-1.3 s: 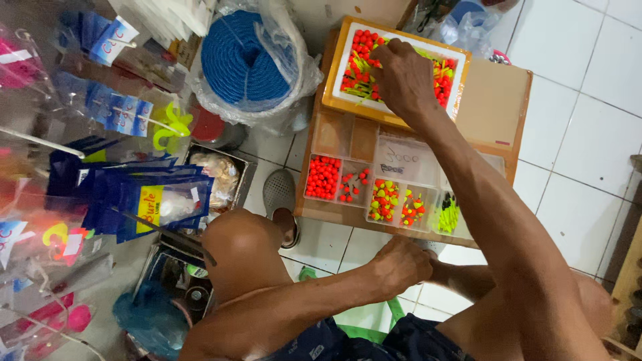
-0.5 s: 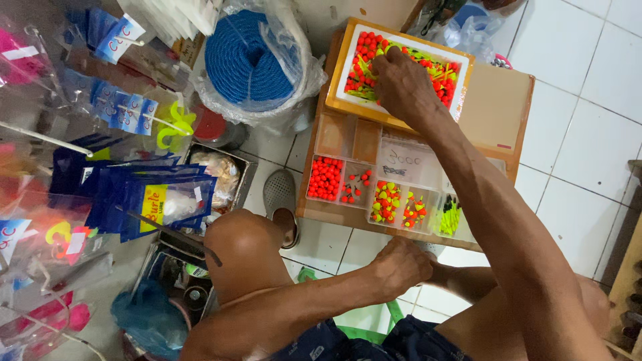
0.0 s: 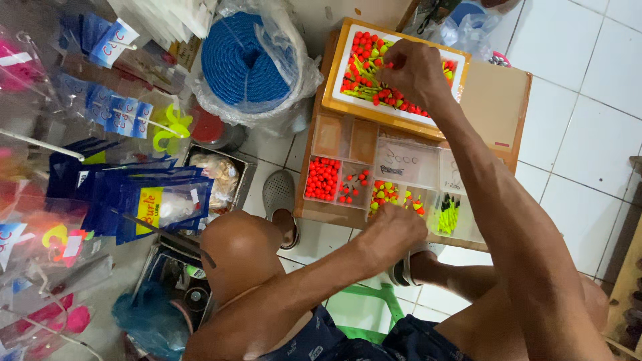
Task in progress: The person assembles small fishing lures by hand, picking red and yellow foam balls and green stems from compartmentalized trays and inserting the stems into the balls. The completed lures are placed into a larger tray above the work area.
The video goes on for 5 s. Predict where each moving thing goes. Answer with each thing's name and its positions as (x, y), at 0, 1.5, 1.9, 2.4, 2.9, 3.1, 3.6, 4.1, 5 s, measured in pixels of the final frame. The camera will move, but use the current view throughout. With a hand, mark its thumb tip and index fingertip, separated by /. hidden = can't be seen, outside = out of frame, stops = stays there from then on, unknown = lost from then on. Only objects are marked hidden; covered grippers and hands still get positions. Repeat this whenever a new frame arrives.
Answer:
green float stem: hidden hidden hidden hidden hidden hidden (422, 134) (463, 164) (446, 194)
green float stem: hidden hidden hidden hidden hidden hidden (396, 166) (436, 162) (429, 171)
red and yellow foam float: hidden (375, 151) hidden hidden hidden hidden (390, 175) (398, 179) (412, 187)
left hand: (406, 231)/(410, 234) (372, 123)/(387, 126) (390, 138)/(393, 142) (393, 144)/(405, 145) (397, 142)/(405, 147) (394, 143)/(405, 145) (399, 140)/(413, 146) (430, 175)/(434, 182) (440, 185)/(437, 188)
right hand: (380, 73)/(387, 65) (380, 93)/(389, 92) (375, 73)/(379, 73) (380, 64)/(377, 65) (389, 85)/(382, 83) (382, 83)/(380, 84) (419, 138)/(420, 141) (460, 171)/(457, 147) (457, 195)/(460, 203)

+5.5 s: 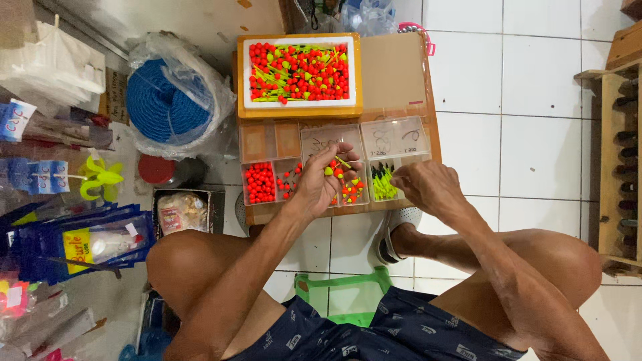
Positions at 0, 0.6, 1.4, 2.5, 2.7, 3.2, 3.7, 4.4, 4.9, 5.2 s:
red and yellow foam float: (329, 170) (339, 179) (329, 172) (330, 172) (330, 170) (334, 169) (343, 172) (356, 175) (358, 171) hidden
red foam ball: (334, 164) (333, 166) (331, 167) (339, 165) (339, 165) hidden hidden (314, 154) (319, 154) (324, 154)
left hand: (335, 147)/(348, 145) (344, 159)/(350, 152) (327, 146)/(342, 146) (337, 150)/(349, 142) (336, 149)/(348, 140) (334, 153)/(348, 133) (326, 141)/(351, 130) (308, 136)/(323, 130) (318, 146)/(325, 131) (310, 131)/(332, 124)
right hand: (398, 183)/(398, 183) (345, 173)/(350, 171) (354, 163)/(347, 163) (392, 179)/(383, 181) (389, 154)/(381, 157) (345, 173)/(345, 160) (343, 171)/(332, 164) (359, 181)/(357, 173) (359, 175)/(356, 170) (355, 173)/(356, 166)

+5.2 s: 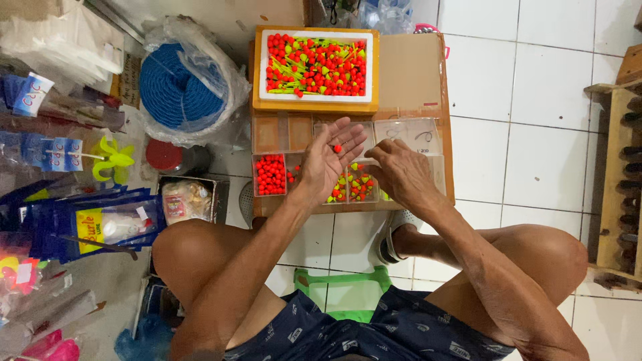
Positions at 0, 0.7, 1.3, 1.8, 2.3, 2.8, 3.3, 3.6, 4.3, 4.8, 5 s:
red foam ball: (337, 148) (335, 148) (334, 148) (306, 173) (300, 166) hidden hidden hidden hidden hidden hidden
green float stem: hidden hidden hidden hidden hidden hidden hidden hidden (355, 110) (376, 141) (385, 139)
green float stem: hidden hidden hidden hidden hidden hidden hidden hidden (338, 117) (361, 140) (362, 143)
red foam ball: hidden hidden hidden hidden hidden hidden hidden hidden hidden (367, 146) (379, 139)
left hand: (325, 125)/(347, 119) (335, 137)/(357, 126) (414, 262)/(406, 268) (402, 271)/(393, 270) (410, 276)/(398, 273) (397, 261)/(397, 266) (401, 260)/(402, 260) (404, 260)/(398, 260) (339, 148)/(336, 122) (369, 153)/(366, 141) (365, 160)/(369, 143)
right hand: (368, 169)/(368, 162) (357, 162)/(353, 154) (334, 152)/(334, 143) (307, 176)/(301, 175) (306, 159)/(302, 157) (292, 103)/(283, 83) (291, 97)/(289, 92) (290, 87)/(292, 92) (342, 127)/(341, 126) (361, 155)/(362, 147) (369, 149)/(371, 139)

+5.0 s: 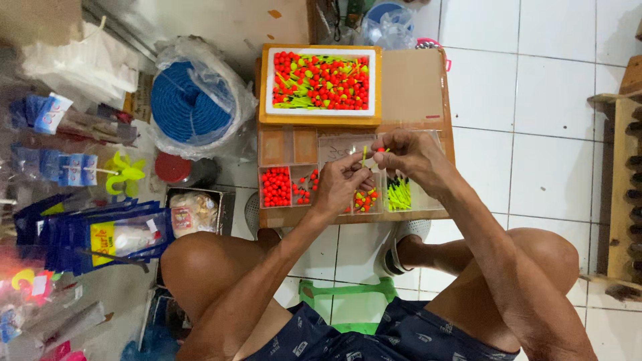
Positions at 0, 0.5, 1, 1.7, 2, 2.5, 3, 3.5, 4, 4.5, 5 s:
green float stem: (386, 150) (380, 152) (371, 171) hidden hidden hidden hidden hidden hidden hidden hidden
green float stem: (364, 154) (361, 160) (366, 159) (394, 179) hidden hidden hidden hidden hidden hidden hidden
red foam ball: (380, 150) hidden hidden (420, 171) (419, 170) (418, 169) (400, 172) (384, 175) (355, 163) hidden hidden
red foam ball: hidden hidden hidden hidden hidden hidden hidden (378, 175) (350, 155) hidden hidden
left hand: (368, 171)/(371, 154) (366, 171)/(372, 164) (365, 169)/(376, 165) (383, 173)/(389, 171) (402, 188)/(405, 189) (395, 165)/(406, 162) (376, 166)/(390, 166) (375, 162)/(390, 161) (352, 160)/(363, 150) (308, 179)/(318, 180) (313, 183)/(315, 185)
right hand: (371, 160)/(373, 151) (376, 156)/(374, 149) (373, 158)/(373, 156) (420, 178)/(414, 176) (445, 169)/(438, 166) (415, 175)/(404, 168) (393, 171)/(382, 169) (396, 163)/(382, 163) (395, 163)/(388, 159) (396, 170)/(389, 170) (398, 191)/(397, 192)

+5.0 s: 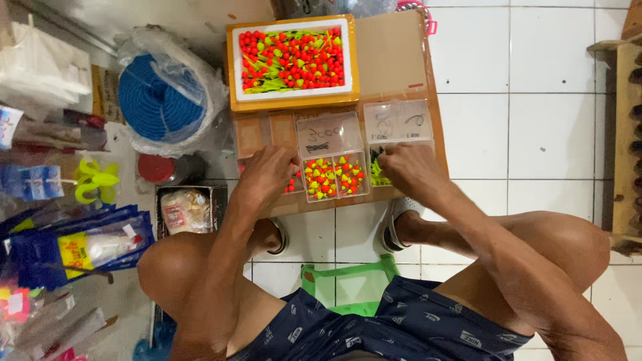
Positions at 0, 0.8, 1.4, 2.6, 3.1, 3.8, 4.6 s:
right hand: (384, 169)/(384, 170) (383, 172)/(384, 168) (384, 178)/(391, 180) (392, 176)/(391, 179) (392, 172)/(393, 172) (407, 165)/(395, 163) (416, 162)/(400, 155)

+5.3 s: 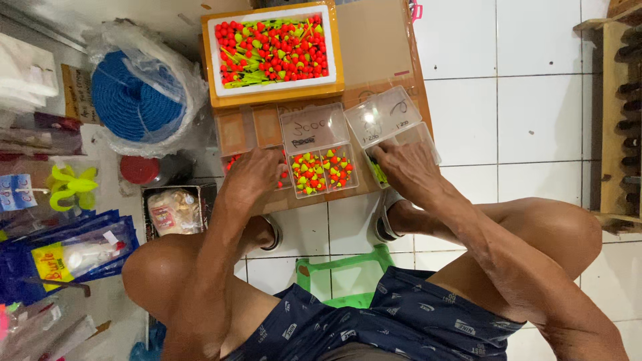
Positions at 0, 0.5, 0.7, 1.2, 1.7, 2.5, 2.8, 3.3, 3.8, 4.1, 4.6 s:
right hand: (392, 163)/(381, 159) (390, 160)/(376, 158) (391, 162)/(377, 160) (386, 162)/(377, 158) (388, 153)/(381, 150) (349, 173)/(341, 177) (358, 147)/(348, 151) (315, 177)/(303, 177) (316, 187)/(304, 185) (321, 177)/(307, 178) (325, 113)/(317, 111)

